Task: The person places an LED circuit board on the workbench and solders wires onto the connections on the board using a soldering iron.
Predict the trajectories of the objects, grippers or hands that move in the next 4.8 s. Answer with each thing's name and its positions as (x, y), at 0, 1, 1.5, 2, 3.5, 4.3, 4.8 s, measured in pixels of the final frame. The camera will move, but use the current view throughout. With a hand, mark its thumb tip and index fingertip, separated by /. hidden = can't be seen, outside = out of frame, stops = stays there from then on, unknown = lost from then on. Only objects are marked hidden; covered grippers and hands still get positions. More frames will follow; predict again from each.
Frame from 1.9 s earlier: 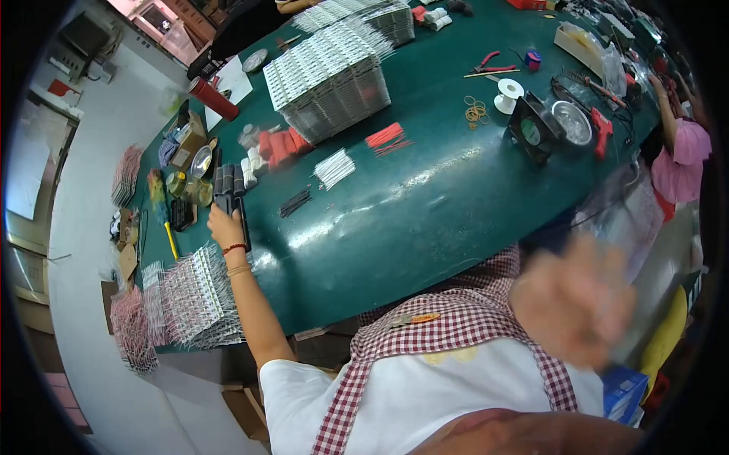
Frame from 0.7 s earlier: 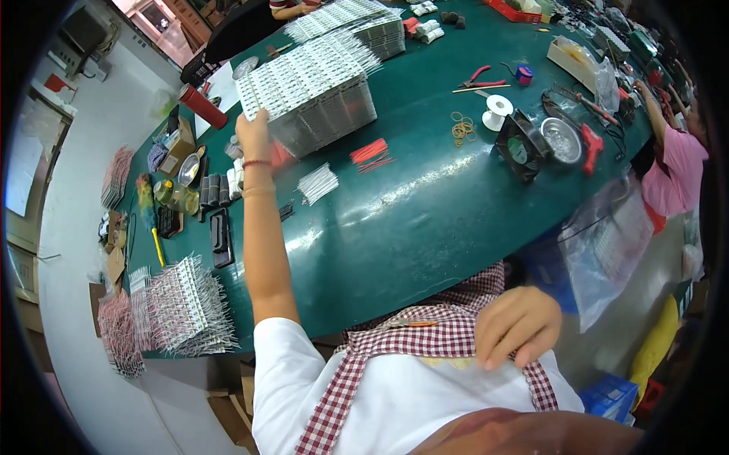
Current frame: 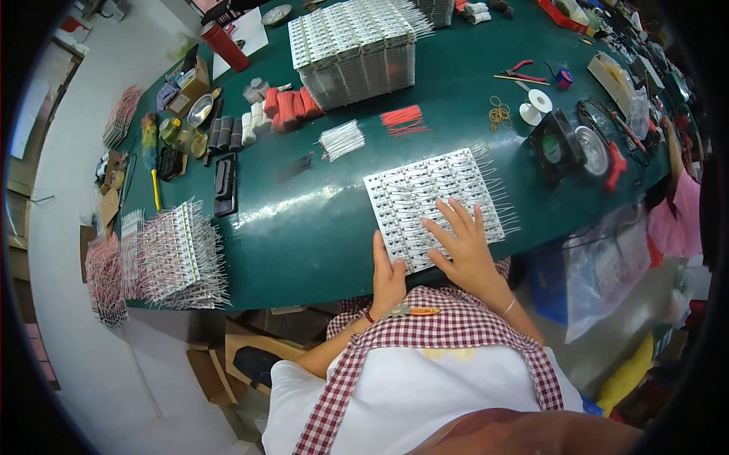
red soldering gun: (615, 159) (615, 159) (615, 159) (615, 159) (613, 160) (657, 204) (650, 239)
left hand: (399, 257)/(380, 231) (300, 60)/(287, 60) (325, 68)/(310, 46) (310, 70)/(302, 50) (432, 287)/(447, 250) (344, 161)/(341, 149) (414, 130)/(408, 120)
right hand: (432, 254)/(427, 225) (439, 257)/(440, 224) (435, 259)/(439, 228) (432, 262)/(436, 233) (604, 170)/(616, 181) (651, 213)/(646, 197) (639, 256)/(639, 230)

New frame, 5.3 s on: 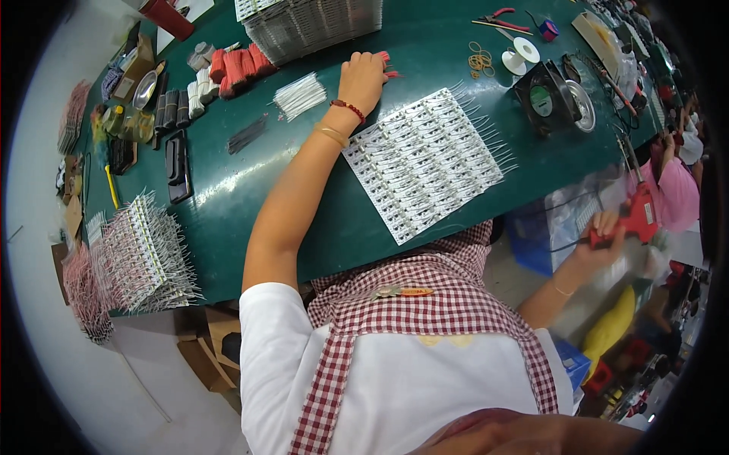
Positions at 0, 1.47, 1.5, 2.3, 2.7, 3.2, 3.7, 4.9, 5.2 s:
red soldering gun: (638, 212) (631, 206) (630, 207) (444, 177) (430, 177) (435, 173) (427, 180) (440, 188) (442, 194)
small bunch of red wires: (388, 74) (379, 105) (379, 106) (341, 153) (342, 156) (343, 155) (343, 156) (346, 163) (348, 165)
left hand: (384, 77)/(380, 69) (374, 100)/(384, 99) (374, 101)/(384, 100) (325, 163)/(338, 149) (324, 167)/(339, 151) (331, 164)/(336, 154) (331, 164)/(335, 155) (333, 170)/(341, 158) (335, 173)/(343, 160)
right hand: (624, 229)/(625, 201) (620, 234)/(609, 187) (620, 234)/(609, 185) (431, 204)/(435, 206) (414, 207)/(427, 202) (418, 205)/(424, 204) (416, 212)/(423, 207) (427, 219)/(431, 216) (427, 226)/(434, 219)

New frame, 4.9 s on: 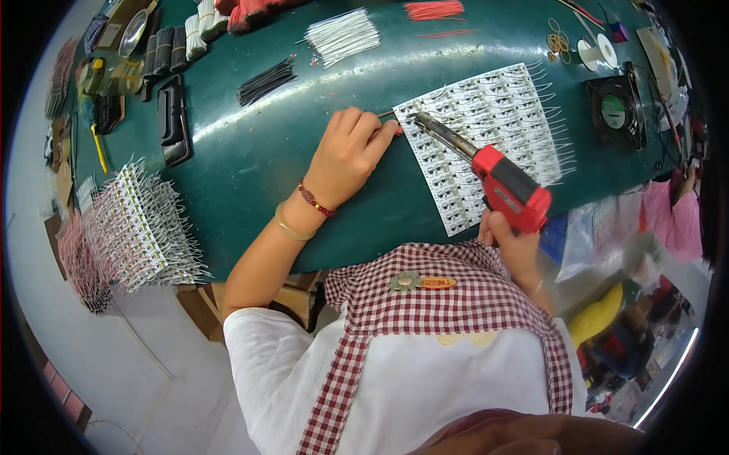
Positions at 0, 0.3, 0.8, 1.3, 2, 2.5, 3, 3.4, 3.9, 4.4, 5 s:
red soldering gun: (508, 185) (503, 188) (506, 193) (507, 204) (519, 215) (502, 220) (516, 227) (510, 230) (508, 232) (524, 237) (522, 240)
small bunch of red wires: (398, 131) (399, 134) (399, 132) (405, 141) (408, 145) (411, 152) (414, 155) (417, 164) (417, 164) (416, 164) (398, 174)
left hand: (379, 137)/(392, 124) (381, 140)/(393, 126) (380, 139)/(394, 127) (381, 152)/(402, 137) (386, 153)/(403, 142) (387, 164)/(408, 149) (390, 165)/(410, 152) (391, 174)/(413, 161) (391, 173)/(413, 160) (393, 173)/(414, 162) (377, 183)/(397, 173)
right hand: (484, 214)/(486, 209) (478, 217)/(484, 208) (479, 223)/(483, 211) (480, 230)/(484, 224) (492, 240)/(489, 238) (479, 243)/(481, 234) (487, 249)/(486, 240) (486, 251)/(486, 241) (484, 252)/(486, 239) (495, 258)/(494, 247) (494, 261)/(493, 253)

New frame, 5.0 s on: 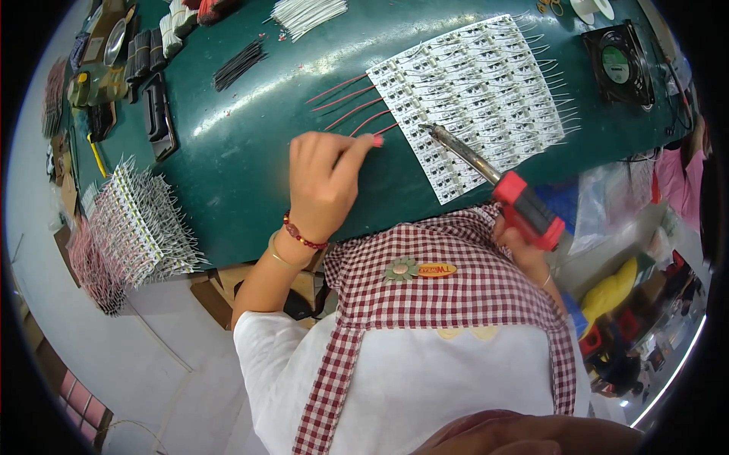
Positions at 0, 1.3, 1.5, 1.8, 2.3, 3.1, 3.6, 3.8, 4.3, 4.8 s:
red soldering gun: (526, 208) (521, 216) (518, 217) (520, 219) (527, 226) (528, 228) (524, 233) (524, 235) (527, 238) (525, 245)
small bunch of red wires: (377, 141) (412, 152) (414, 153) (413, 153) (418, 165) (417, 163) (422, 174) (422, 174) (422, 174) (425, 186)
left hand: (357, 153)/(375, 139) (390, 166)/(406, 150) (392, 166)/(407, 149) (393, 166)/(405, 150) (396, 174)/(413, 163) (399, 171)/(411, 161) (402, 183)/(417, 175) (401, 184)/(419, 173) (402, 182)/(419, 174) (405, 195)/(423, 185)
right hand: (496, 232)/(495, 224) (495, 239)/(495, 229) (494, 238)/(494, 228) (494, 240)/(496, 231) (502, 249)/(501, 241) (505, 249)/(502, 241) (505, 255)/(503, 245) (503, 257)/(503, 244) (503, 257)/(504, 247) (504, 264)/(506, 255)

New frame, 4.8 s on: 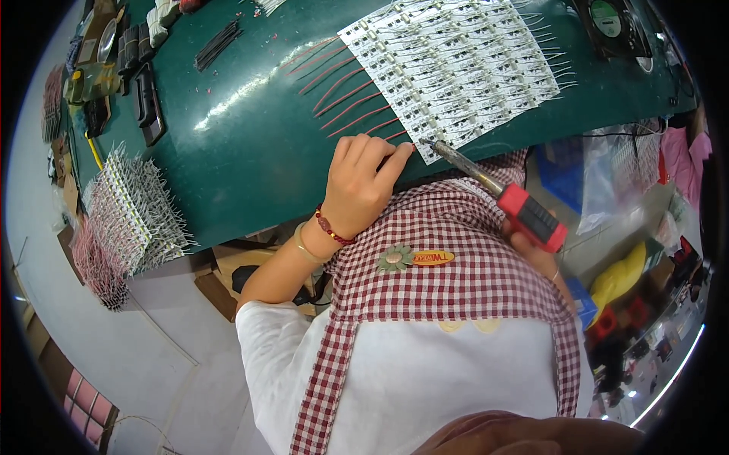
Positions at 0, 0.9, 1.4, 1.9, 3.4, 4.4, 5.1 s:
red soldering gun: (529, 215) (532, 223) (530, 226) (532, 228) (563, 115) (564, 108) (568, 110)
small bunch of red wires: (411, 148) (402, 140) (402, 140) hidden (295, 115) outside outside
left hand: (390, 160)/(408, 146) (396, 169)/(416, 156) (400, 168)/(418, 157) unknown
right hand: (505, 236)/(508, 228) (510, 242)/(511, 234) (507, 246)/(511, 233) (509, 245)/(511, 235) (560, 129)/(525, 100) (563, 123)/(530, 92) (568, 125)/(533, 98)

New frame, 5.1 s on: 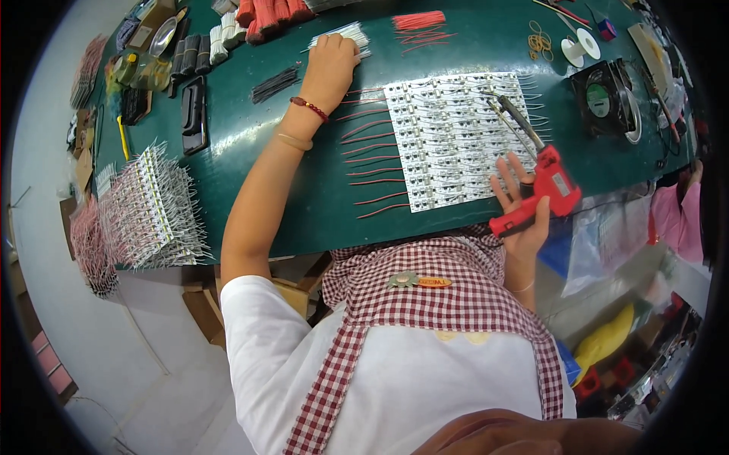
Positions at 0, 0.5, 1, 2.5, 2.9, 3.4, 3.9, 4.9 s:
white LED circuit board panel: (459, 139) (459, 139) (456, 144) (453, 155) stops
red soldering gun: (551, 183) (553, 185) (558, 186) (483, 165) (476, 167) (524, 164) (672, 222) (546, 189)
small bunch of white wires: (360, 51) (366, 56) hidden (365, 120) (366, 122) (367, 120) (356, 124) (365, 122)
left hand: (355, 59)/(356, 50) (352, 69)/(365, 61) (410, 161)/(410, 155) (355, 135)/(363, 122) (356, 137)/(362, 124) (354, 136)/(365, 120) (335, 136)/(347, 122) (354, 138)/(359, 130)
right hand: (550, 196)/(524, 173) (552, 197)/(528, 176) (556, 197)/(532, 179) (456, 199)/(463, 184) (455, 199)/(460, 191) (518, 185)/(496, 167) (661, 211)/(656, 196) (531, 207)/(521, 184)

